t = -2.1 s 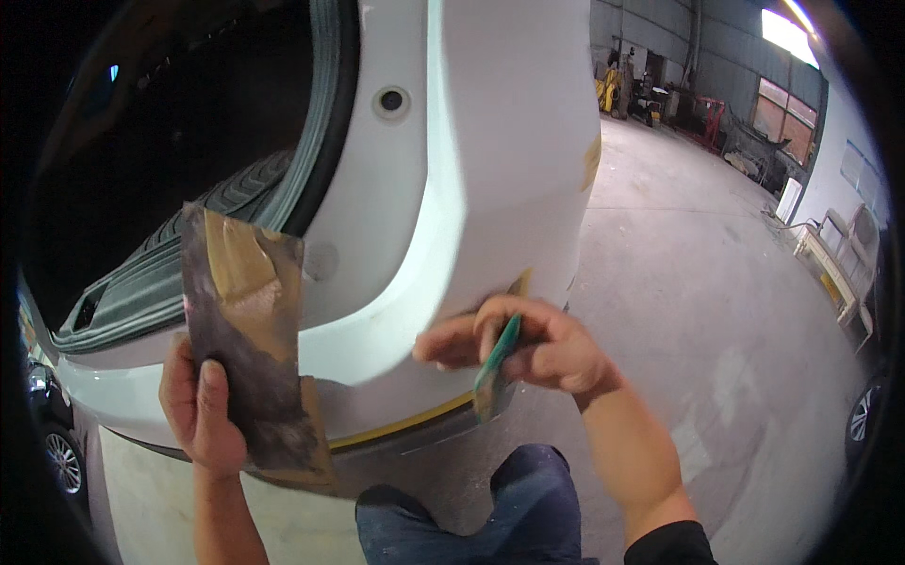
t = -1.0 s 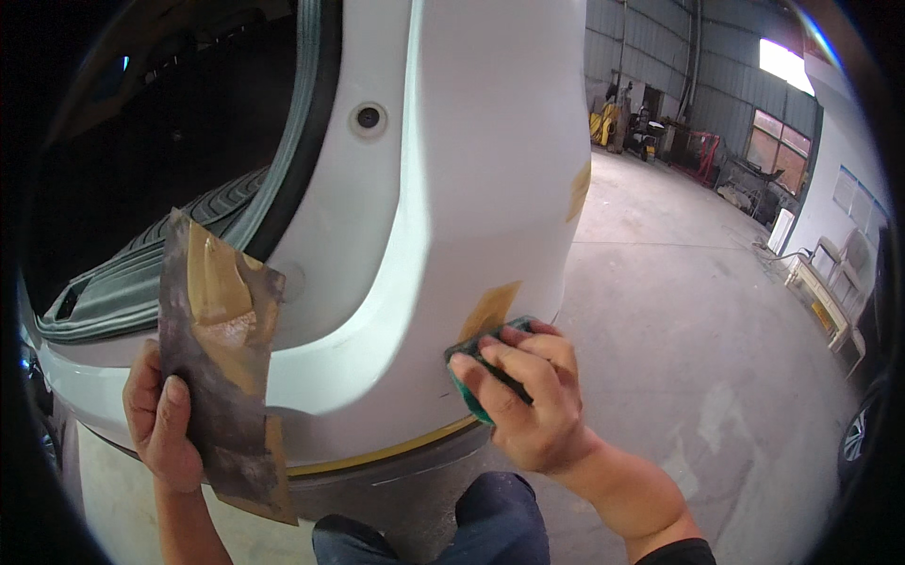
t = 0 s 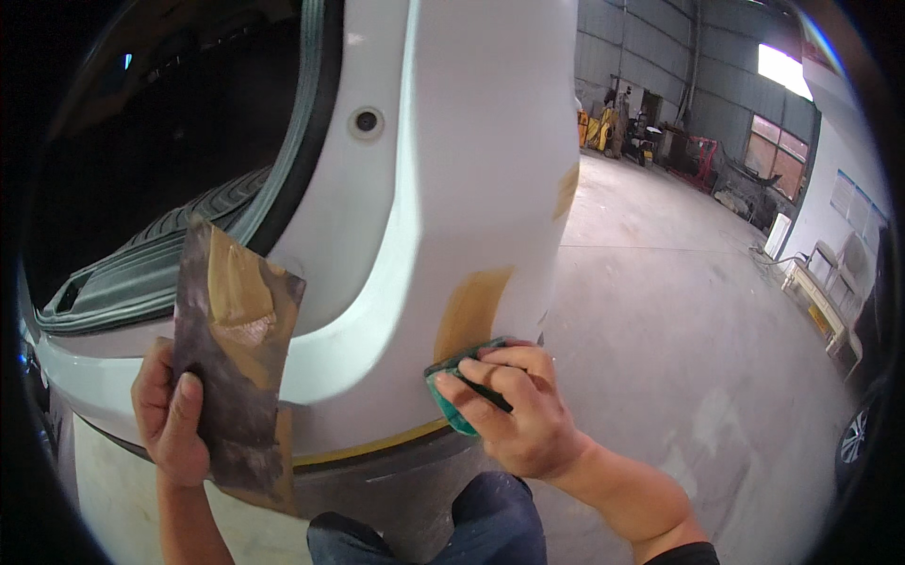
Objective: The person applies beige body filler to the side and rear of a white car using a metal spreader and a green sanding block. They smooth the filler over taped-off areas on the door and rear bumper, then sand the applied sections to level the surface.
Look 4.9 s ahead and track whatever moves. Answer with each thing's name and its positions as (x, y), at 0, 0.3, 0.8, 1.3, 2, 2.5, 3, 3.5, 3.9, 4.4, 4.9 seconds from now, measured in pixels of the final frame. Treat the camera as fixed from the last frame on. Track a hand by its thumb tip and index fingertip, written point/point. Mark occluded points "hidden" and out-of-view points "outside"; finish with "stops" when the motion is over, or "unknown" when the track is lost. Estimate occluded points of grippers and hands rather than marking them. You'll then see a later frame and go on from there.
metal putty plates with beige filler: (236, 357) (240, 364) (235, 363) (236, 365) (115, 359) (139, 413) (138, 412) (137, 420) (129, 419) (111, 426) (132, 456)
green plastic spreader: (464, 384) (544, 324) (468, 367) (612, 359) (605, 308) (540, 268) (565, 265) (543, 292) (570, 267) (558, 260) (549, 250)
left hand: (186, 371)/(201, 360) (191, 368)/(204, 362) (182, 371)/(199, 364) (188, 366)/(201, 360) (118, 355)/(143, 358) (112, 365)/(139, 381) (106, 371)/(133, 377) (94, 378)/(123, 387) (98, 379)/(121, 373) (84, 382)/(96, 356) (85, 400)/(75, 368)
right hand: (467, 405)/(444, 380) (539, 339)/(520, 307) (464, 391)/(441, 364) (613, 362)/(609, 337) (600, 319)/(600, 300) (543, 285)/(542, 262) (560, 283)/(563, 259) (549, 310)/(544, 293) (570, 275)/(572, 256) (560, 258)/(550, 251) (550, 256)/(547, 241)

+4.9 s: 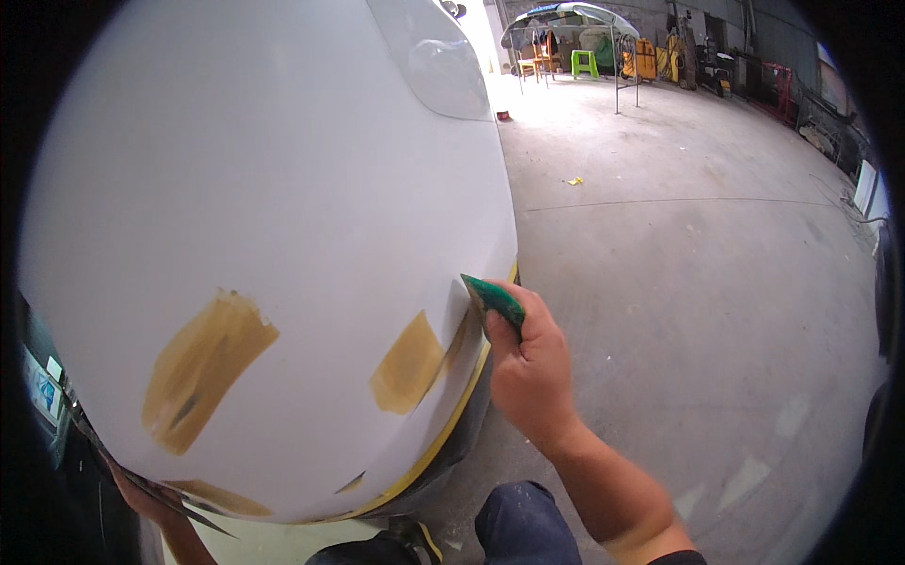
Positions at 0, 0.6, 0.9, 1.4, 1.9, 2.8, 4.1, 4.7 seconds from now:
metal putty plates with beige filler: (149, 487) (154, 488) (151, 479) (156, 494) (117, 526) (446, 552) (470, 563) (480, 561)
green plastic spreader: (492, 304) (459, 402) (500, 308) (465, 361) (570, 390) outside outside (532, 549)
left hand: (113, 462)/(109, 437) (107, 454)/(118, 446) (108, 452)/(115, 430) (120, 474)/(121, 441) (128, 514)/(133, 490) (413, 557)/(432, 542) outside/(450, 559) outside/(460, 559)
right hand: (493, 314)/(492, 287) (469, 404)/(463, 374) (502, 313)/(499, 291) (465, 373)/(463, 343) (573, 392)/(567, 368) outside/(569, 561) outside (533, 562)/(524, 551)

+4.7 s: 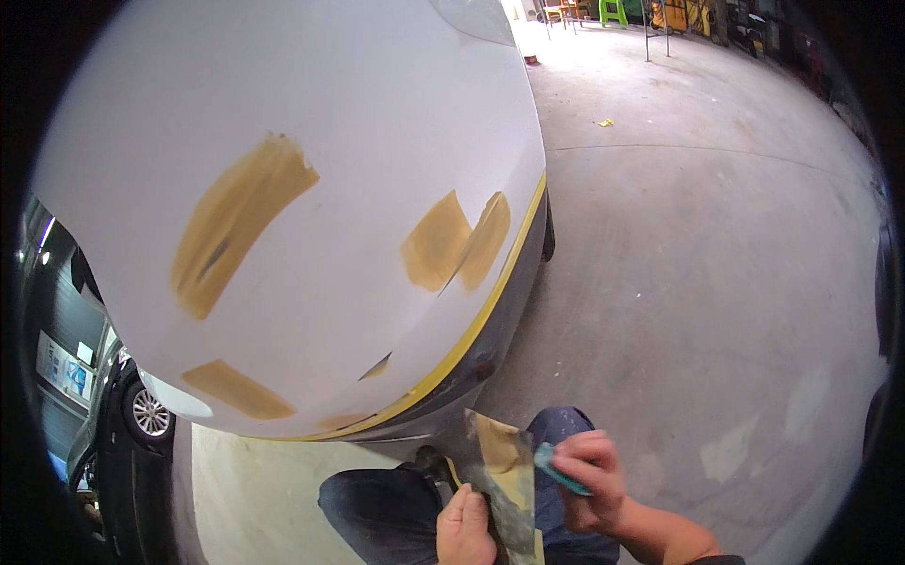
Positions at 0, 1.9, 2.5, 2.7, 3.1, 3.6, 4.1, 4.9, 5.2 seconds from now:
metal putty plates with beige filler: (505, 487) (416, 494) (419, 497) (422, 495) (420, 505) (411, 506) (423, 505) stops
green plastic spreader: (559, 470) (535, 217) (475, 255) (458, 298) (539, 242) (509, 228) (534, 254) (476, 258) (543, 200)
left hand: (456, 493)/(485, 485) (402, 511)/(419, 496) (403, 514)/(422, 503) (407, 511)/(426, 498) (406, 522)/(422, 506) (396, 523)/(413, 507) (406, 517)/(423, 501) (405, 525)/(420, 508) (404, 525)/(421, 508)
right hand: (558, 486)/(550, 470) (533, 224)/(524, 201) (486, 276)/(471, 235) (473, 323)/(458, 273) (538, 237)/(533, 225) (513, 240)/(508, 212) (523, 267)/(517, 244) (492, 272)/(467, 248) (546, 206)/(530, 186)

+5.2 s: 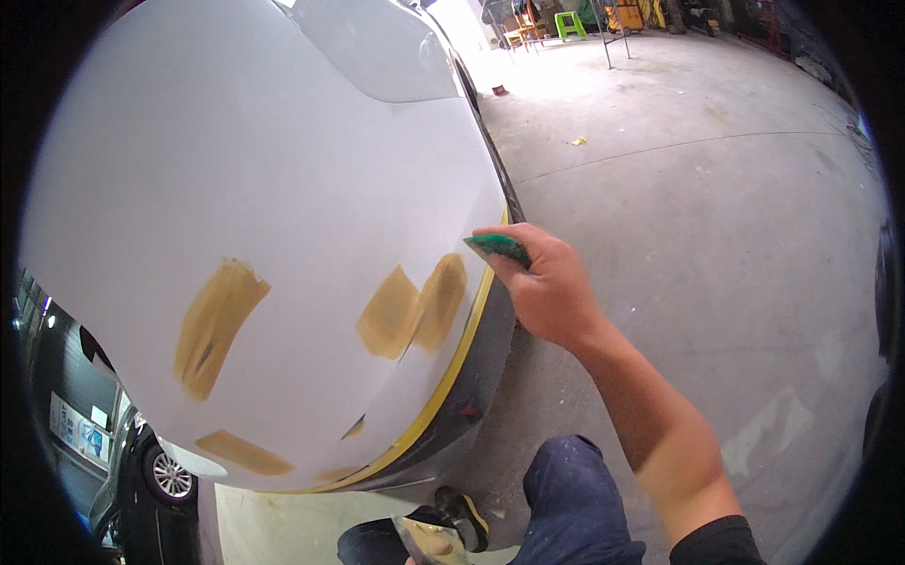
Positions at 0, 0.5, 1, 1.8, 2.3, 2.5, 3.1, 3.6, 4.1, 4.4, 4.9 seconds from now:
metal putty plates with beige filler: (431, 547) (449, 553) (473, 552) (450, 560) outside (433, 560) (430, 553) (438, 553) (446, 551) stops
green plastic spreader: (496, 251) (478, 399) (529, 473) (480, 527) (431, 446) (418, 440) (438, 439) (452, 440) (448, 433) (453, 438) (433, 442)
left hand: (417, 562)/(433, 546) (426, 564)/(434, 551) (435, 562)/(441, 564) outside outside outside (412, 561)/(417, 561) (420, 562)/outside (431, 562)/outside stops
right hand: (499, 257)/(482, 239) (475, 414)/(449, 385) (534, 474)/(521, 453) (500, 548)/(467, 546) (443, 474)/(410, 471) (426, 468)/(396, 469) (438, 465)/(409, 463) (454, 462)/(424, 462) (452, 459)/(424, 459) (455, 464)/(422, 457) (434, 468)/(404, 470)

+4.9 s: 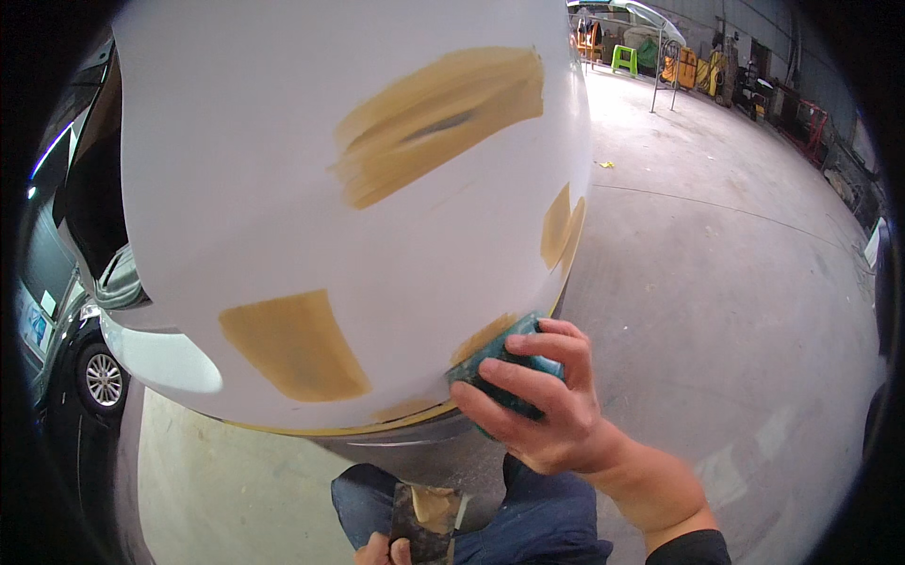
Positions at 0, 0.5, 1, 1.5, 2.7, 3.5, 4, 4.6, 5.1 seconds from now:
metal putty plates with beige filler: (423, 527) (442, 533) (466, 537) (455, 535) (482, 547) outside outside (490, 518) (542, 524)
green plastic spreader: (505, 370) (546, 381) (530, 368) (513, 379) (536, 507) (455, 548) outside (600, 473) (616, 456)
left hand: (404, 538)/(400, 544) (421, 544)/(405, 529) (444, 553)/(423, 532) (434, 543)/(421, 527) (459, 562)/(452, 556) outside/(359, 564) outside/(323, 557) (456, 545)/(467, 524) (546, 551)/(536, 539)
right hand: (488, 408)/(462, 401) (546, 408)/(524, 380) (527, 413)/(500, 385) (503, 413)/(480, 401) (538, 511)/(521, 502) (460, 539)/(454, 520) outside (610, 464)/(590, 465) (622, 453)/(613, 458)

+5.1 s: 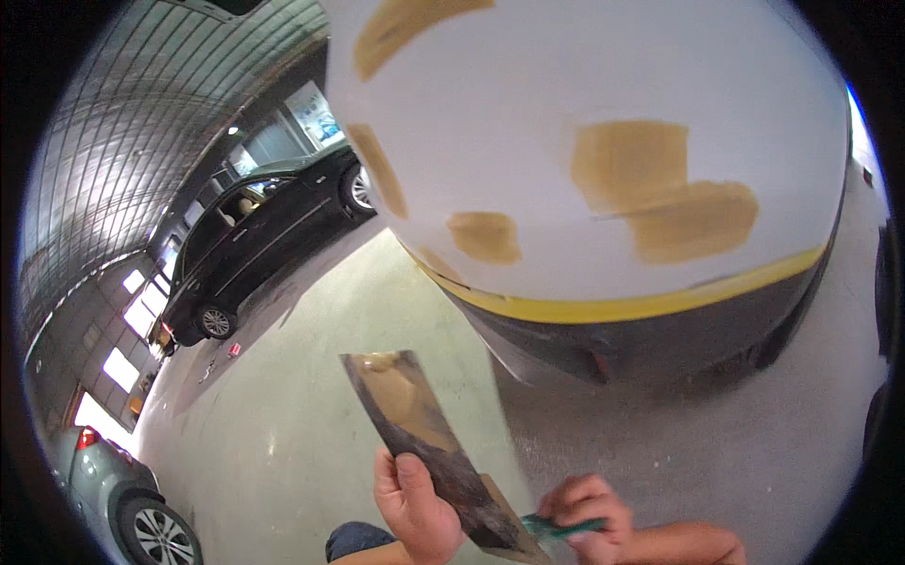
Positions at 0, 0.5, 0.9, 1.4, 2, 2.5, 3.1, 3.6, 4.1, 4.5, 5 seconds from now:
metal putty plates with beige filler: (431, 455) (568, 470) (514, 451) (503, 419) (414, 364) (387, 354) (391, 349) (408, 346) (394, 348) (390, 348) (414, 352)
green plastic spreader: (561, 528) (634, 513) (503, 487) (549, 453) (353, 313) (413, 268) (407, 257) (446, 262) (465, 273) (400, 255) (481, 265)
left hand: (392, 457)/(416, 457) (540, 478)/(519, 476) (480, 481)/(479, 473) (477, 449)/(457, 456) (395, 374)/(418, 386) (377, 364)/(393, 378) (382, 359)/(399, 375) (398, 358)/(413, 376) (383, 361)/(401, 379) (382, 362)/(395, 382) (401, 361)/(416, 378)
right hand: (568, 535)/(556, 526) (605, 537)/(606, 528) (513, 517)/(461, 487) (556, 470)/(537, 448) (375, 316)/(351, 296) (430, 294)/(420, 278) (422, 268)/(411, 265) (474, 302)/(464, 286) (497, 323)/(482, 298) (416, 270)/(399, 262) (512, 314)/(494, 297)

